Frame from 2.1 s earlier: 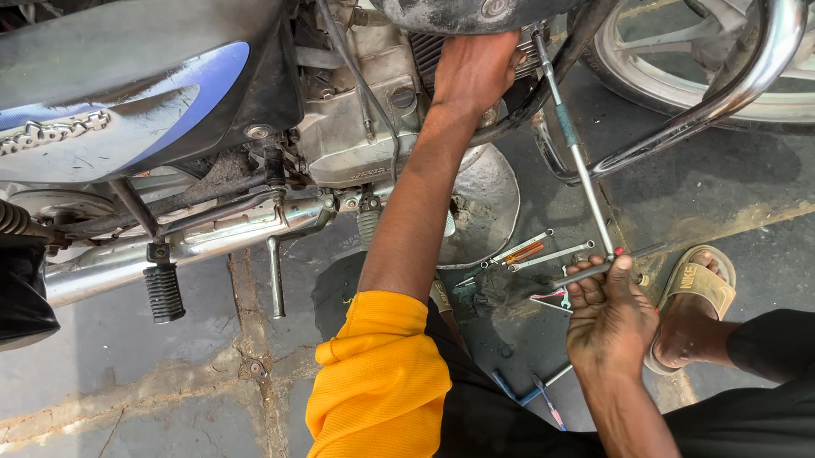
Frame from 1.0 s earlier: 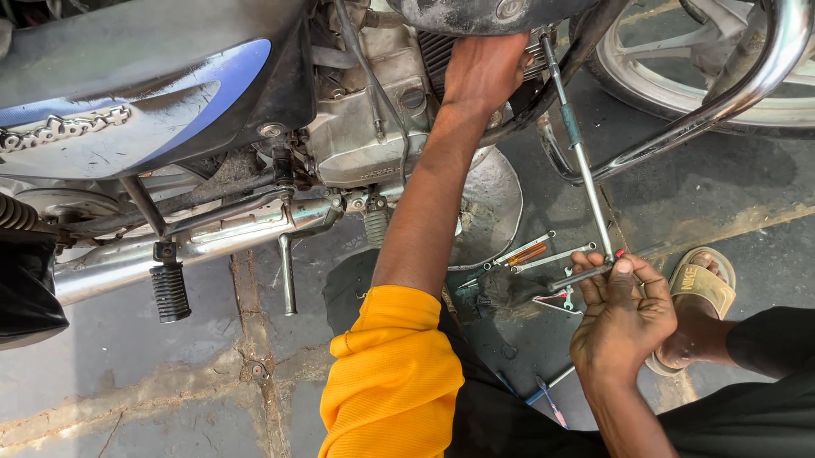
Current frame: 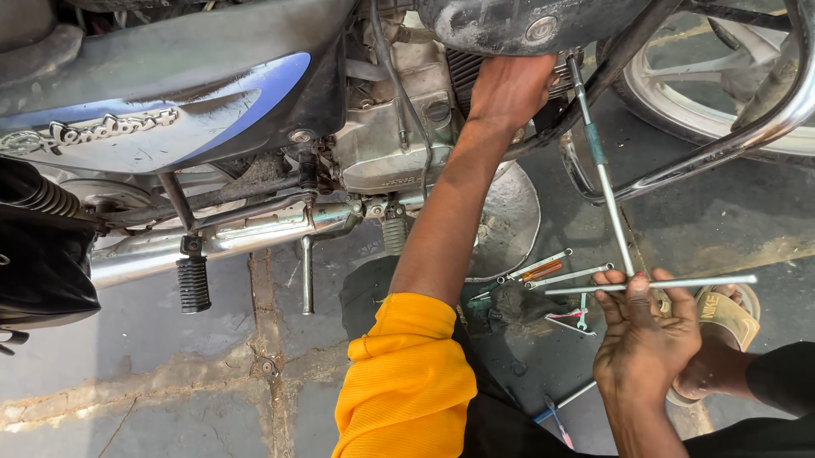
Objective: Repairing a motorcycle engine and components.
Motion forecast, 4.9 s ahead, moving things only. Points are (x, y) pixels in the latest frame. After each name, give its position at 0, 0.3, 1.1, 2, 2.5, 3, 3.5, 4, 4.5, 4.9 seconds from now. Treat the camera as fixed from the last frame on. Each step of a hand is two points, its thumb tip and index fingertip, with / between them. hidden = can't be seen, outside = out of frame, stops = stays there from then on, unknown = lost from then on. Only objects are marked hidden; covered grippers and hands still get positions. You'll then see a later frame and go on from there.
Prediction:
T-handle socket wrench with teal sleeve: (607, 193) (612, 192) (603, 194) (602, 186) (606, 201) (614, 206) (598, 192) (611, 205) (587, 202) (610, 198)
right hand: (640, 282)/(654, 273) (655, 282)/(648, 277) (618, 282)/(634, 268) (617, 282)/(641, 279) (638, 291)/(673, 294) (627, 301)/(653, 285) (631, 286)/(646, 290) (621, 293)/(633, 273) (617, 283)/(610, 285) (620, 301)/(657, 272)

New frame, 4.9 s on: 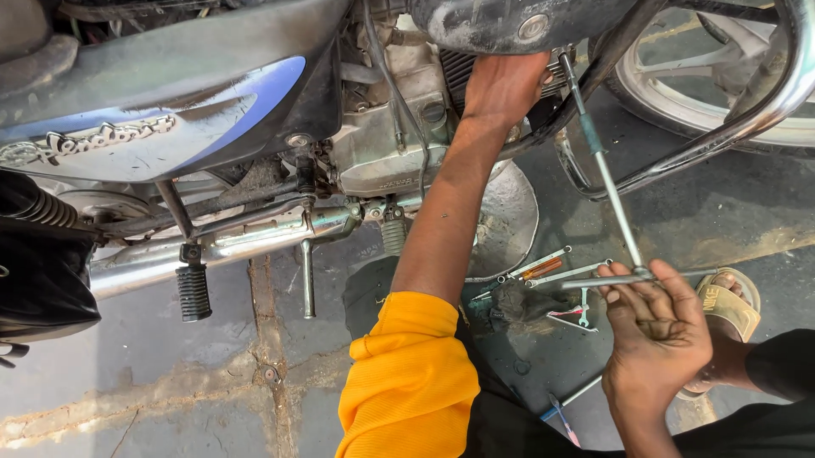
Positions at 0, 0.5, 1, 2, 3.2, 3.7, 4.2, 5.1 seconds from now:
left hand: (539, 76)/(539, 48) (544, 75)/(541, 52) (524, 68)/(535, 46) (520, 56)/(526, 49) (522, 60)/(522, 61) (522, 53)/(529, 57) (537, 60)/(538, 68) (523, 55)/(531, 52)
right hand: (622, 292)/(659, 262) (635, 278)/(632, 270) (623, 285)/(653, 262) (620, 278)/(632, 259) (623, 282)/(668, 266) (626, 267)/(618, 286) (626, 267)/(635, 262) (640, 263)/(641, 263)

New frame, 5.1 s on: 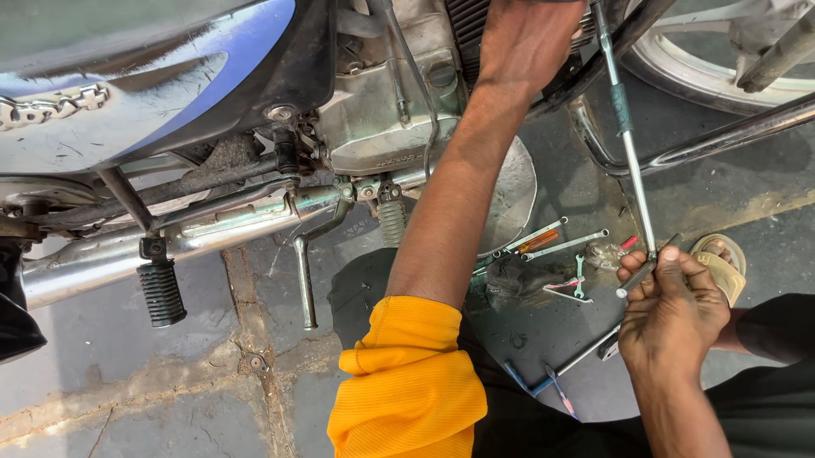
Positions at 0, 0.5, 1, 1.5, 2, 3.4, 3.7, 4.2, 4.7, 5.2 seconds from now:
T-handle socket wrench with teal sleeve: (633, 163) (634, 164) (632, 165) (629, 159) (623, 165) (628, 165) (628, 159) (609, 153) (632, 151) (643, 152)
left hand: (544, 5)/(554, 3) (542, 8)/outside (544, 12)/(551, 4) (538, 12)/(548, 4) (540, 18)/(548, 10) (548, 23)/(549, 8) (608, 87)/(580, 87) (619, 109)/(615, 122) (629, 106)/(624, 123) (639, 105)/(627, 128)
right hand: (673, 251)/(673, 251) (647, 261)/(655, 244) (677, 241)/(663, 250) (626, 267)/(645, 237) (618, 243)/(647, 235) (678, 203)/(621, 178) (672, 201)/(623, 175) (690, 255)/(753, 207) (620, 203)/(655, 174) (662, 199)/(658, 177)

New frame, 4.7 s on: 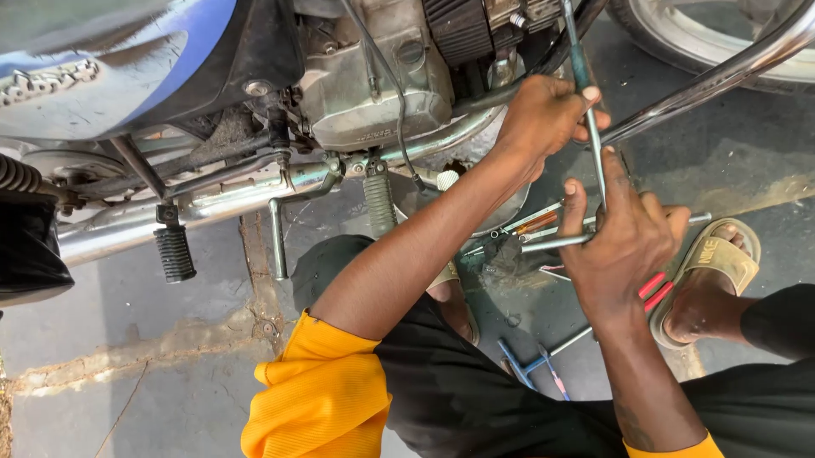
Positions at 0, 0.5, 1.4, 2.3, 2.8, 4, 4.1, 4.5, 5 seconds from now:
T-handle socket wrench with teal sleeve: (595, 137) (599, 141) (641, 223) (618, 140) (627, 141) (660, 133) (630, 134) (623, 209) (565, 280)
left hand: (599, 92)/(598, 110) (608, 91)/(600, 115) (539, 94)/(542, 105) (549, 60)/(557, 65) (545, 64)/(558, 67) (558, 77)/(561, 82) (556, 79)/(560, 82) (547, 75)/(552, 79) (551, 80)/(539, 82)
right hand: (571, 186)/(609, 159) (607, 183)/(609, 161) (674, 264)/(668, 264) (669, 175)/(671, 175) (673, 171)/(674, 180) (688, 165)/(690, 194) (676, 170)/(683, 201) (651, 240)/(627, 244) (604, 321)/(609, 334)

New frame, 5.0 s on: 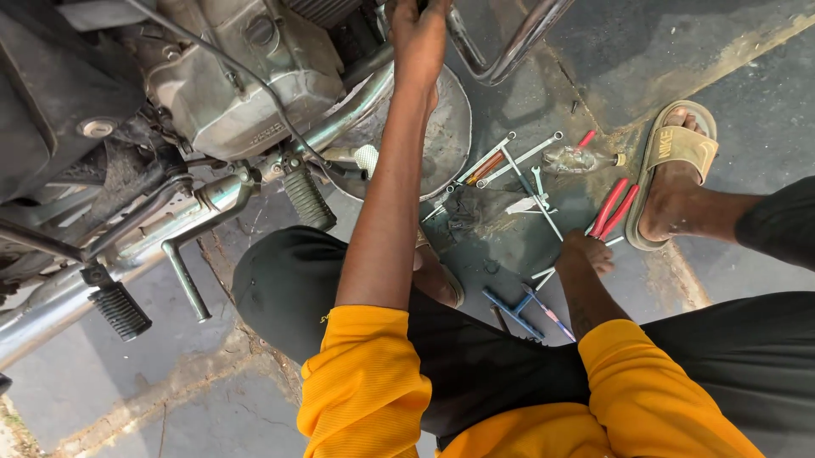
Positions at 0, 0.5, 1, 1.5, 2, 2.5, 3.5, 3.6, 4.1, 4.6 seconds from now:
T-handle socket wrench with teal sleeve: (540, 206) (522, 176) stops
left hand: outside outside outside (428, 27)/(408, 13) (443, 9)/outside (409, 15)/outside outside outside outside outside
right hand: (590, 236)/(597, 247) (581, 128)/(584, 127) (561, 95)/(570, 76) (557, 93)/(558, 87) outside outside outside outside outside outside

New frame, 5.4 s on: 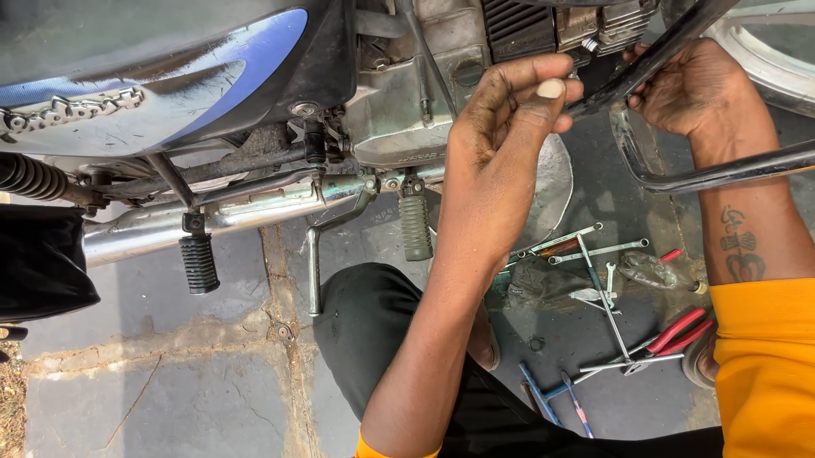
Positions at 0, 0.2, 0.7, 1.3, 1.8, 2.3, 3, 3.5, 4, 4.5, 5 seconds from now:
left hand: (549, 91)/(565, 75) (549, 88)/(566, 72) (555, 92)/(571, 74) (556, 92)/(570, 75) (554, 88)/(565, 72) (550, 86)/(562, 71) (564, 75)/(574, 59) (559, 68)/(572, 48) (584, 52)/(598, 35) (613, 70)/(607, 34) (644, 67)/(627, 37)
right hand: (660, 38)/(643, 49) (663, 38)/(646, 49) (653, 49)/(641, 49) (646, 49)/(638, 61) (651, 53)/(638, 54) (647, 50)/(640, 54) (644, 51)/(638, 56) (639, 57)/(640, 59) (651, 53)/(644, 57) (643, 52)/(641, 60) (639, 55)/(635, 67)

